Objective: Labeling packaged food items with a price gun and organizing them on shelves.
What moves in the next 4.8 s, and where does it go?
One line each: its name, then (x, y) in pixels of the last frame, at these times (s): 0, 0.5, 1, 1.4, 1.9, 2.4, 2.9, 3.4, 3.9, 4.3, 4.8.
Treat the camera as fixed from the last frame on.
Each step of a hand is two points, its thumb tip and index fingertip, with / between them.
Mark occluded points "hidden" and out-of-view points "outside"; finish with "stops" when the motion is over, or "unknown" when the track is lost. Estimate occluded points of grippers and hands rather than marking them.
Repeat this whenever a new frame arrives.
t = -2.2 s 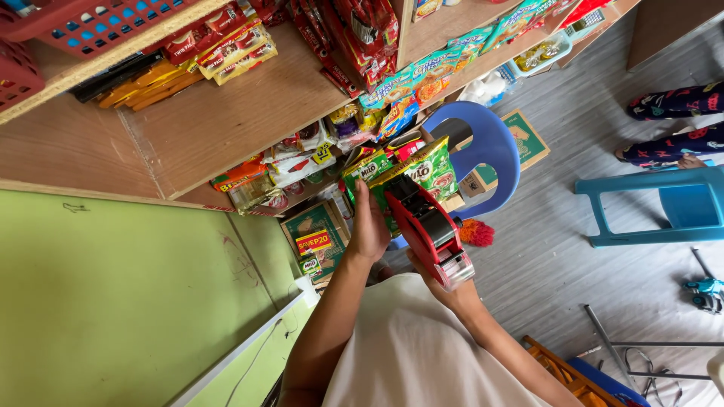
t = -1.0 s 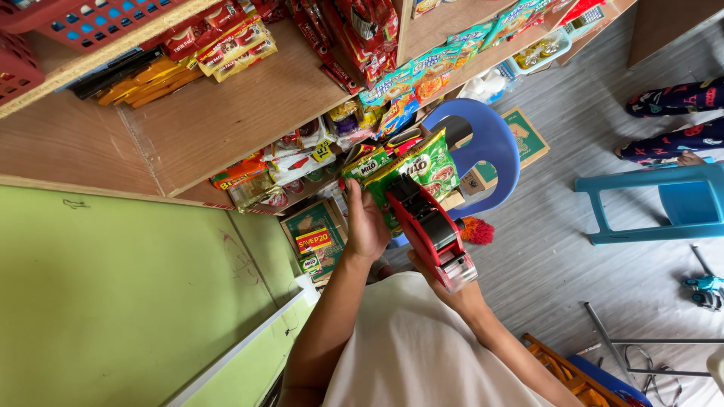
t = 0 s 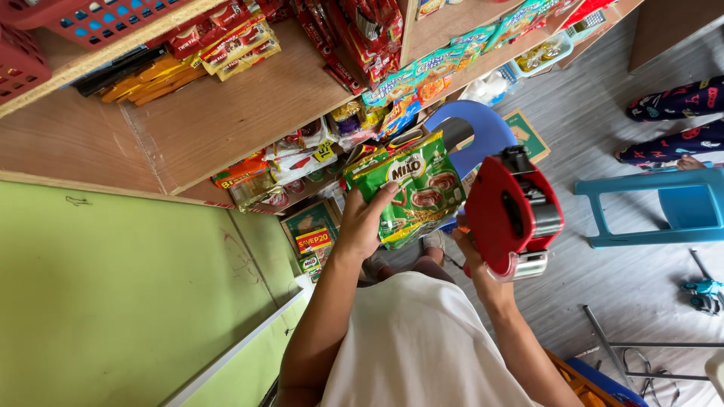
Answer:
red price gun: (511, 211) (516, 201) (527, 187) (500, 216) (441, 234) (440, 237) (440, 240) (442, 239) (437, 233) (440, 237) (477, 188)
strip of green Milo sachets: (412, 190) (417, 193) (431, 212) (425, 205) (423, 181) (428, 181) (435, 183) (435, 184) (431, 181) (424, 178) (386, 200)
left hand: (394, 188)/(397, 175) (383, 199)/(398, 176) (419, 221)/(425, 204) (409, 197)/(419, 188) (377, 180)/(415, 180) (383, 181)/(417, 181) (383, 181)/(422, 178) (386, 182)/(418, 175) (381, 181)/(411, 175) (380, 178)/(401, 171) (360, 201)/(365, 198)
right hand: (456, 232)/(464, 220) (453, 226)/(463, 217) (465, 211)/(476, 205) (459, 233)/(476, 210) (420, 266)/(425, 253) (419, 265)/(424, 251) (422, 266)/(422, 252) (423, 261)/(428, 252) (419, 261)/(424, 246) (422, 267)/(426, 255) (468, 218)/(475, 203)

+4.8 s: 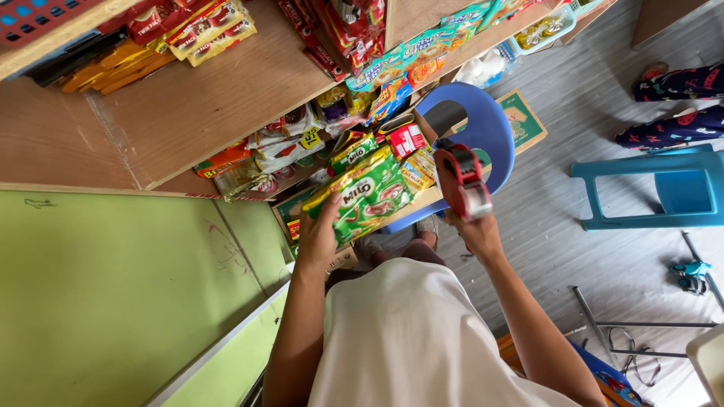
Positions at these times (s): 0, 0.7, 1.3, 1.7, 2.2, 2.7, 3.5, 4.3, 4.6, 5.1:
red price gun: (462, 181) (421, 141) (426, 137) (421, 147) stops
strip of green Milo sachets: (362, 197) (379, 218) (401, 205) (406, 195) (362, 198) (353, 197) (299, 174) (324, 216) (322, 215) (332, 217)
left hand: (334, 198)/(341, 194) (336, 233)/(347, 212) (386, 234)/(382, 220) (414, 226)/(411, 209) (355, 213)/(322, 197) (336, 208)/(324, 197) (259, 182)/(259, 164) (291, 232)/(284, 205) (279, 230)/(270, 197) (296, 222)/(287, 195)
right hand: (448, 214)/(456, 198) (421, 166)/(439, 149) (436, 149)/(431, 164) (414, 166)/(403, 165) (386, 199)/(380, 181) (367, 205)/(388, 162) (370, 245)/(359, 201) (349, 205)/(342, 193) (348, 212)/(342, 198) (355, 224)/(347, 217)

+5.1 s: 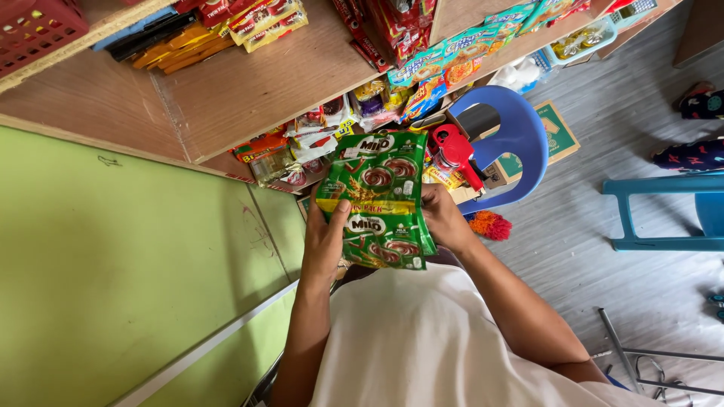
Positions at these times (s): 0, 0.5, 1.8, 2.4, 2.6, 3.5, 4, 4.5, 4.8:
strip of green Milo sachets: (377, 200) (378, 199) (387, 214) (376, 202) (370, 203) (377, 193) (376, 210) (342, 195) (332, 195)
left hand: (344, 201)/(335, 176) (344, 198)/(331, 174) (362, 211)/(352, 173) (359, 233)/(334, 175) (354, 219)/(336, 183) (354, 189)/(335, 170) (365, 231)/(335, 191) (284, 245)/(305, 211) (273, 281)/(308, 227)
right hand: (398, 210)/(390, 203) (402, 201)/(394, 197) (405, 207)/(420, 171) (426, 160)/(412, 167) (425, 162)/(408, 167) (396, 203)/(400, 166) (401, 217)/(396, 194) (358, 211)/(359, 175) (353, 204)/(354, 179)

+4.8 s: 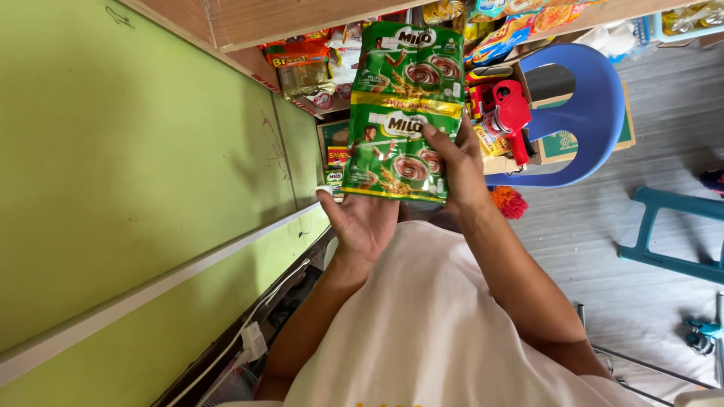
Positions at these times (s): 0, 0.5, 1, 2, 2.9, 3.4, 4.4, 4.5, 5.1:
strip of green Milo sachets: (405, 111) (402, 108) outside hidden hidden hidden hidden hidden hidden
left hand: (317, 192)/(365, 143) (394, 152)/(378, 122) outside outside outside unknown
right hand: (428, 128)/(433, 101) (431, 110)/(429, 94) outside (459, 149)/(457, 134) (463, 156)/(461, 147) (463, 169)/(461, 155) (506, 149)/(526, 130) (505, 149)/(527, 127) (516, 141)/(539, 110)

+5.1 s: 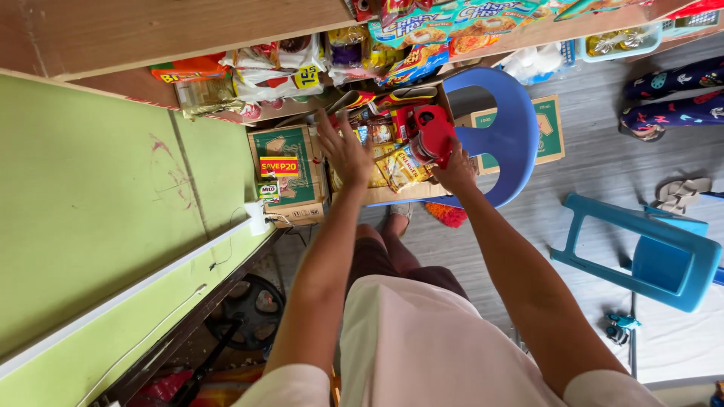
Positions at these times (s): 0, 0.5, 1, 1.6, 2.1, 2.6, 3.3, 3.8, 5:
red price gun: (434, 136) (451, 160) (483, 173) (495, 180) (509, 185) (512, 190) (513, 193) (504, 191) (500, 209)
flat red and yellow packaging: (360, 103) (350, 107) (434, 88) (441, 109) (450, 92) (444, 78) (443, 80) (442, 71) (426, 91)
left hand: (372, 137)/(343, 111) (342, 116)/(334, 107) (426, 96)/(428, 84) (434, 119)/(437, 106) (461, 93)/(460, 80) (452, 79)/(446, 72) (443, 84)/(442, 75) (440, 92)/(436, 64) (408, 204)/(407, 177)
right hand: (431, 167)/(454, 135) (460, 192)/(467, 161) (488, 213)/(488, 186) (496, 218)/(495, 197) (510, 223)/(503, 206) (514, 230)/(506, 211) (513, 233)/(504, 214) (507, 232)/(497, 215) (499, 238)/(494, 229)

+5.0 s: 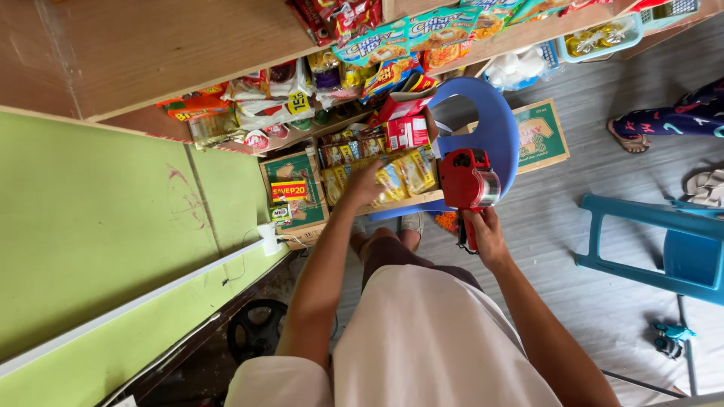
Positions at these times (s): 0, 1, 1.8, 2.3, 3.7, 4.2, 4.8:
red price gun: (467, 182) (422, 152) (368, 147) stops
strip of yellow Energen sachets: (393, 179) (380, 178) (330, 182) (323, 170) (242, 107) (311, 132) (351, 126)
left hand: (386, 190)/(383, 165) (365, 196)/(354, 170) (315, 205)/(304, 185) (262, 180)/(241, 152) (110, 84)/(135, 69) (216, 118)/(238, 98) (291, 150)/(285, 150)
right hand: (468, 208)/(465, 202) (418, 174)/(436, 152) (378, 157)/(362, 157) (288, 197)/(314, 125) (209, 174)/(216, 118) (263, 149)/(267, 137) (291, 118)/(296, 92)

